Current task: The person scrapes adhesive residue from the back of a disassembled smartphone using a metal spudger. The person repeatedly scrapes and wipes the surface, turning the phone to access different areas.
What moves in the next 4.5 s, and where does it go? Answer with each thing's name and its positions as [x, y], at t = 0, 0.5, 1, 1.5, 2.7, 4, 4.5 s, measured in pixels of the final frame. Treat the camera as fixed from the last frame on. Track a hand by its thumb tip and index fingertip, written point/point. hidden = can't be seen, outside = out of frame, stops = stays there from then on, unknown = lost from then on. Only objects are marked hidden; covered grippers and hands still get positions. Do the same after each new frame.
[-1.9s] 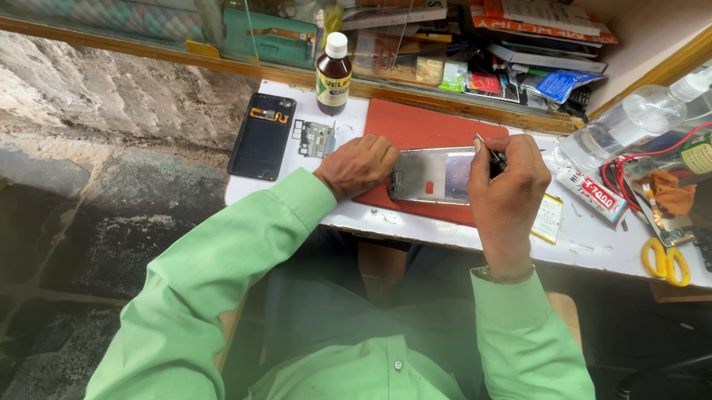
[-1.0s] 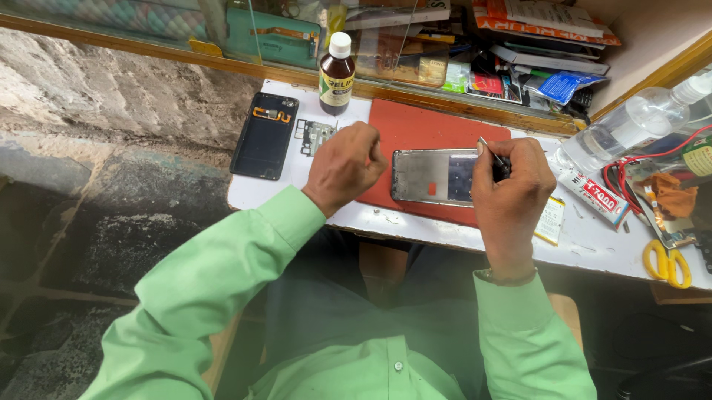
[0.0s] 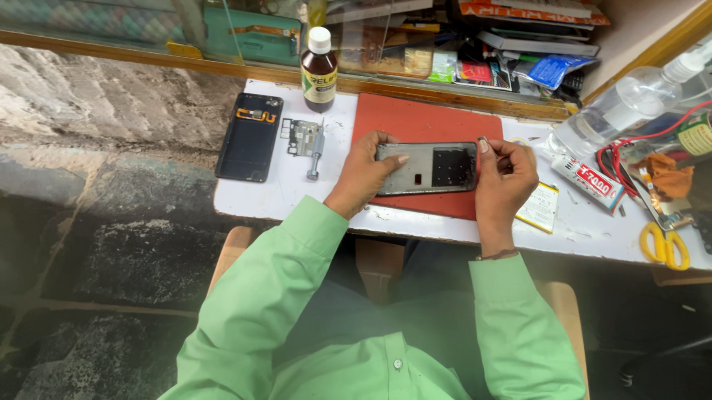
small metal spudger: [486, 143] [435, 157] [428, 150] [404, 148] [405, 148] [444, 146] [421, 148]
right hand: [478, 143]/[484, 147] [431, 156]/[435, 154] [432, 155]/[435, 155] [405, 153]/[408, 150] [407, 153]/[409, 150] [442, 151]/[444, 151] [422, 153]/[423, 152]

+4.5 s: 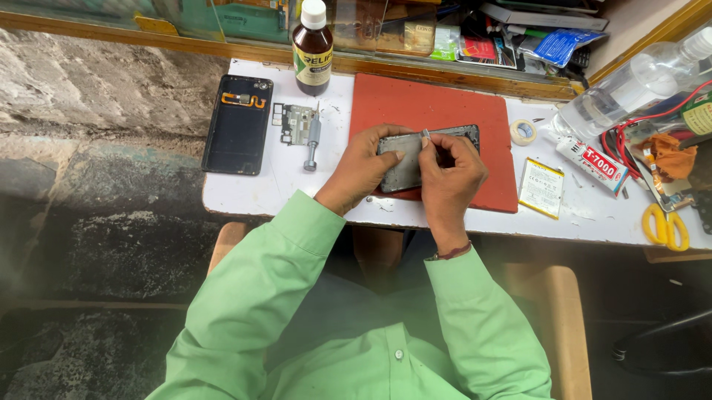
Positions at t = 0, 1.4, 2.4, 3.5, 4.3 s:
small metal spudger: [426, 136] [479, 126] [469, 128] [402, 144] [433, 134]
right hand: [427, 141]/[428, 140] [477, 130]/[480, 129] [469, 134]/[470, 130] [405, 147]/[408, 142] [427, 136]/[431, 131]

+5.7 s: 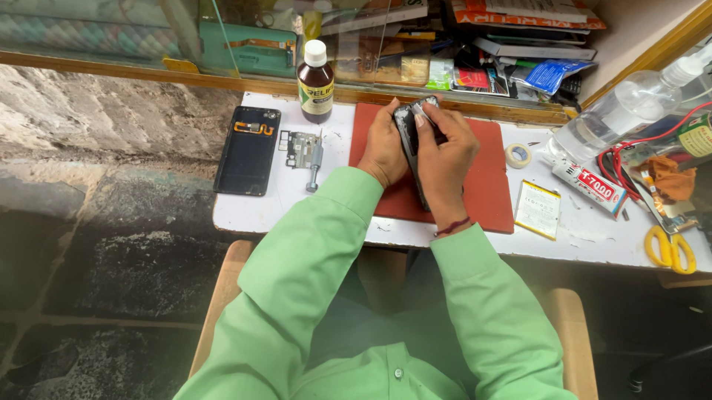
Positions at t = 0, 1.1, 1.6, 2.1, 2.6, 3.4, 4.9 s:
disassembled smartphone frame: [414, 144] [426, 134] [426, 135] [422, 134] stops
small metal spudger: [419, 110] [411, 115] [405, 116] [399, 122] [398, 116] stops
right hand: [420, 119]/[425, 108] [412, 117]/[413, 111] [408, 119]/[410, 113] [401, 125]/[402, 116] [404, 121]/[405, 112] stops

